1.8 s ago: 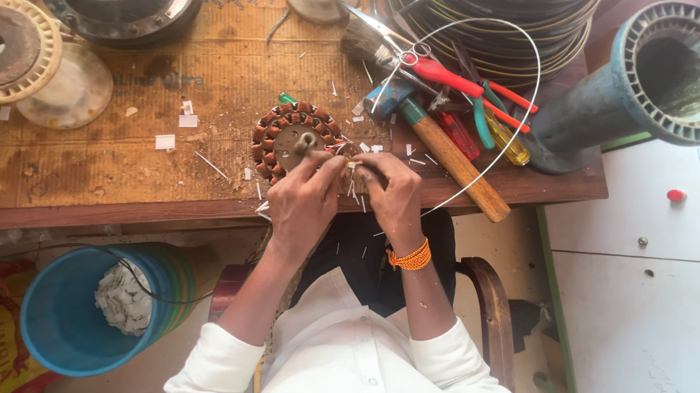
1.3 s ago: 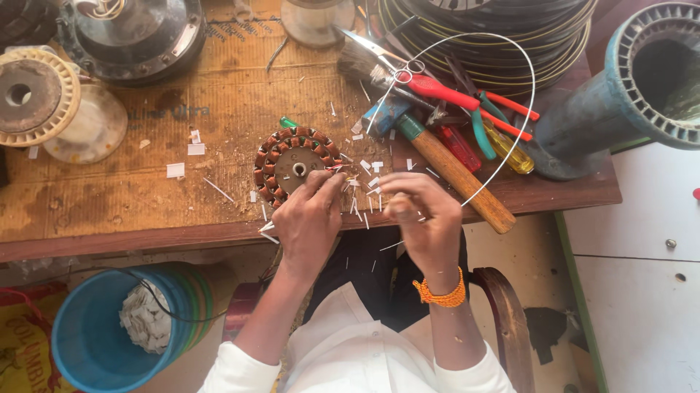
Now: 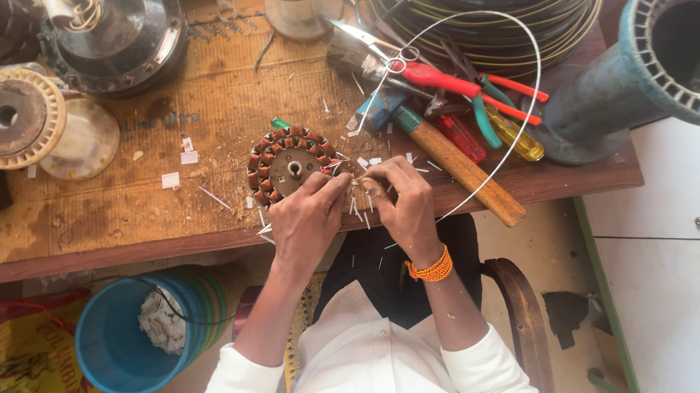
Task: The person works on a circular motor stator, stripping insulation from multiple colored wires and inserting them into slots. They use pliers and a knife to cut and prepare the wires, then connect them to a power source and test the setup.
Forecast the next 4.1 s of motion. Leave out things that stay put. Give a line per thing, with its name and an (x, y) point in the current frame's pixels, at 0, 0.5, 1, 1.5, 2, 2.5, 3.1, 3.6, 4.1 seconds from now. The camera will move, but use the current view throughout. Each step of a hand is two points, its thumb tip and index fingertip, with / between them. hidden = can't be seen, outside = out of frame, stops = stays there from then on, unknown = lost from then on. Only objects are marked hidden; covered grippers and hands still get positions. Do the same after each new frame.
yellow lead wire: hidden (352, 181) (354, 183) (353, 186) (349, 186) (323, 175) (337, 184) (345, 186) (346, 186)
left hand: (344, 190)/(347, 176) (348, 189)/(344, 176) (348, 190)/(348, 178) (350, 194)/(346, 184) (348, 191)/(345, 181) (319, 179)/(321, 171) (333, 190)/(329, 182) (343, 193)/(339, 181) (343, 192)/(343, 183)
right hand: (364, 179)/(370, 173) (359, 182)/(370, 175) (358, 183)/(368, 176) (360, 174)/(370, 168) (354, 177)/(367, 170) (355, 179)/(367, 175) (353, 188)/(361, 182) (354, 187)/(362, 182) (357, 184)/(367, 183)

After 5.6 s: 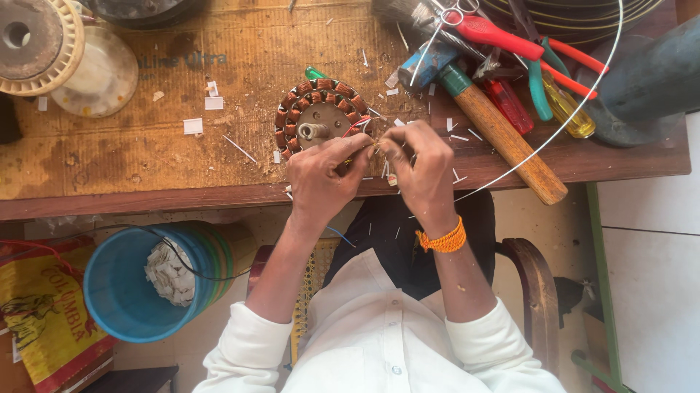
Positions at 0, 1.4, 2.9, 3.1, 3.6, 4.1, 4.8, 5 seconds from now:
yellow lead wire: (372, 143) (376, 148) (376, 143) (376, 144) (374, 153) (381, 148) (360, 165) (358, 165)
right hand: (378, 139)/(390, 137) (381, 166)/(386, 157) (380, 145)/(385, 139) (381, 130)/(386, 123) (380, 163)/(383, 155) (388, 154)/(395, 147) (384, 166)/(388, 158) (379, 147)/(382, 139)

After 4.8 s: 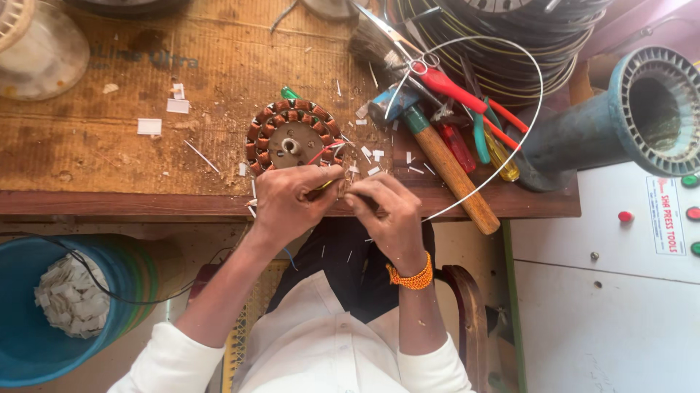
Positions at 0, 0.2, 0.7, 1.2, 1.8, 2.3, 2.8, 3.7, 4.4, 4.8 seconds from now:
yellow lead wire: (326, 184) (326, 184) (328, 184) (325, 181) (327, 181) (322, 184) (322, 187) (312, 185) stops
right hand: (348, 188)/(352, 181) (347, 169)/(351, 163) (342, 186)/(345, 175) (346, 176)/(351, 168) (343, 168)/(349, 162) (338, 186)/(341, 176) (349, 180)/(353, 176) (342, 178)/(345, 176) (339, 172)/(343, 169) (339, 183)/(354, 158)

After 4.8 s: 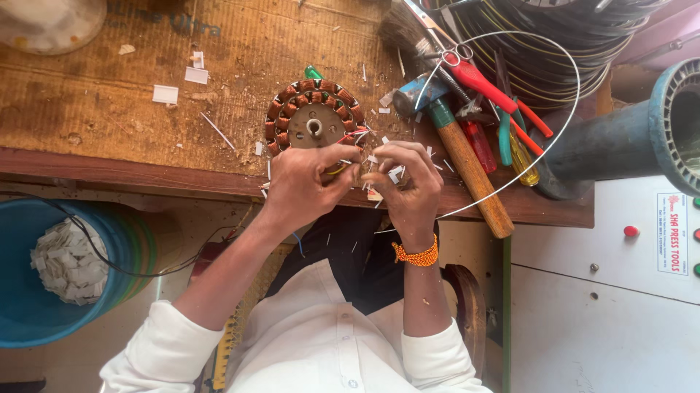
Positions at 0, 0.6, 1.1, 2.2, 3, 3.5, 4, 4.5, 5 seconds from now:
yellow lead wire: (337, 169) (338, 167) (334, 169) (354, 142) stops
blue lead wire: (299, 245) (299, 245) (299, 245) (299, 216) (312, 231) (344, 285) (252, 205) (275, 183) (303, 176)
left hand: (357, 165)/(359, 151) (359, 162)/(356, 151) (353, 165)/(354, 157) (289, 205)/(281, 173) (271, 171)/(265, 158) (330, 288)/(341, 275) (267, 208)/(266, 183) (281, 191)/(285, 180) (305, 186)/(305, 171)
right hand: (359, 172)/(377, 147) (364, 157)/(371, 150) (363, 163)/(367, 153) (298, 226)/(291, 218) (344, 264)/(345, 258) (352, 287)/(353, 287) (346, 175)/(346, 159) (346, 171)/(346, 161) (337, 179)/(347, 166)

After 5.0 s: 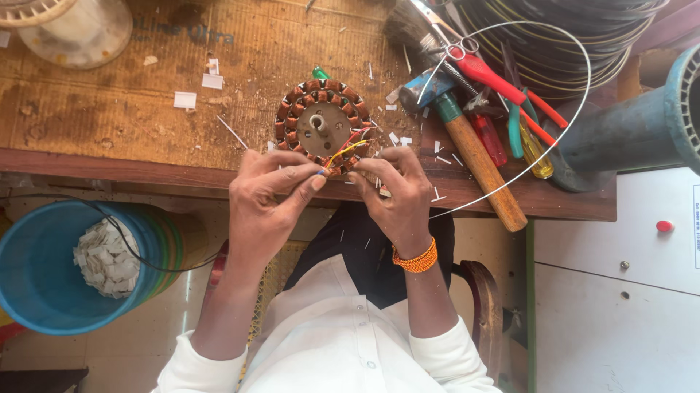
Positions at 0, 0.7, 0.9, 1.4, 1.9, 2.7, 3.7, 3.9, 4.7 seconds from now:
blue lead wire: (322, 172) (389, 162) (383, 160) stops
left hand: (323, 182)/(323, 168) (372, 171)/(389, 159) (366, 170)/(382, 156) (377, 163)/(380, 152) (377, 166)/(385, 158) (378, 169)/(380, 157) (376, 166)/(382, 157) (377, 165)/(383, 158) (375, 165)/(379, 153)
right hand: (355, 176)/(364, 163) (400, 188)/(403, 184) (402, 182)/(408, 181) (410, 176)/(414, 176) (408, 175)/(410, 177) (414, 170)/(413, 173) (394, 174)/(404, 164) (397, 178)/(402, 171) (387, 176)/(390, 168)

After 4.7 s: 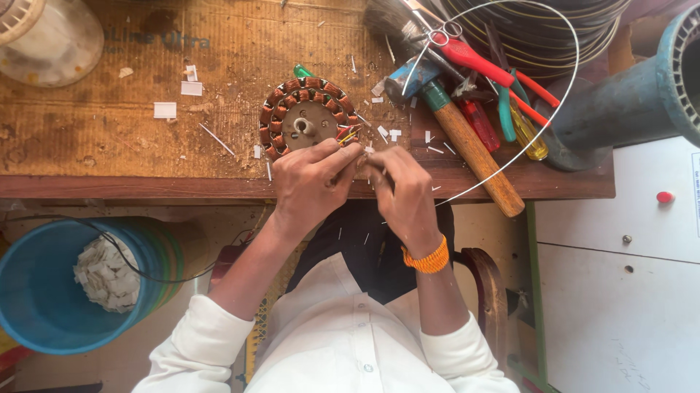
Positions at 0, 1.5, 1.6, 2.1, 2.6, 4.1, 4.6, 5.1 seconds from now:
blue lead wire: (362, 156) (360, 146) (358, 155) (360, 147) (357, 154) (361, 148) (357, 140) (356, 142)
left hand: (356, 159)/(359, 147) (347, 159)/(357, 145) (348, 159)/(356, 143) (352, 154)/(353, 143) (348, 159)/(352, 146) (357, 153)/(352, 143) (355, 145)/(351, 136) (354, 146)/(352, 136)
right hand: (369, 169)/(372, 161) (365, 145)/(368, 137) (362, 160)/(364, 150) (368, 146)/(376, 139) (363, 152)/(368, 145) (370, 146)/(368, 143) (364, 147)/(364, 140) (364, 146)/(364, 148)

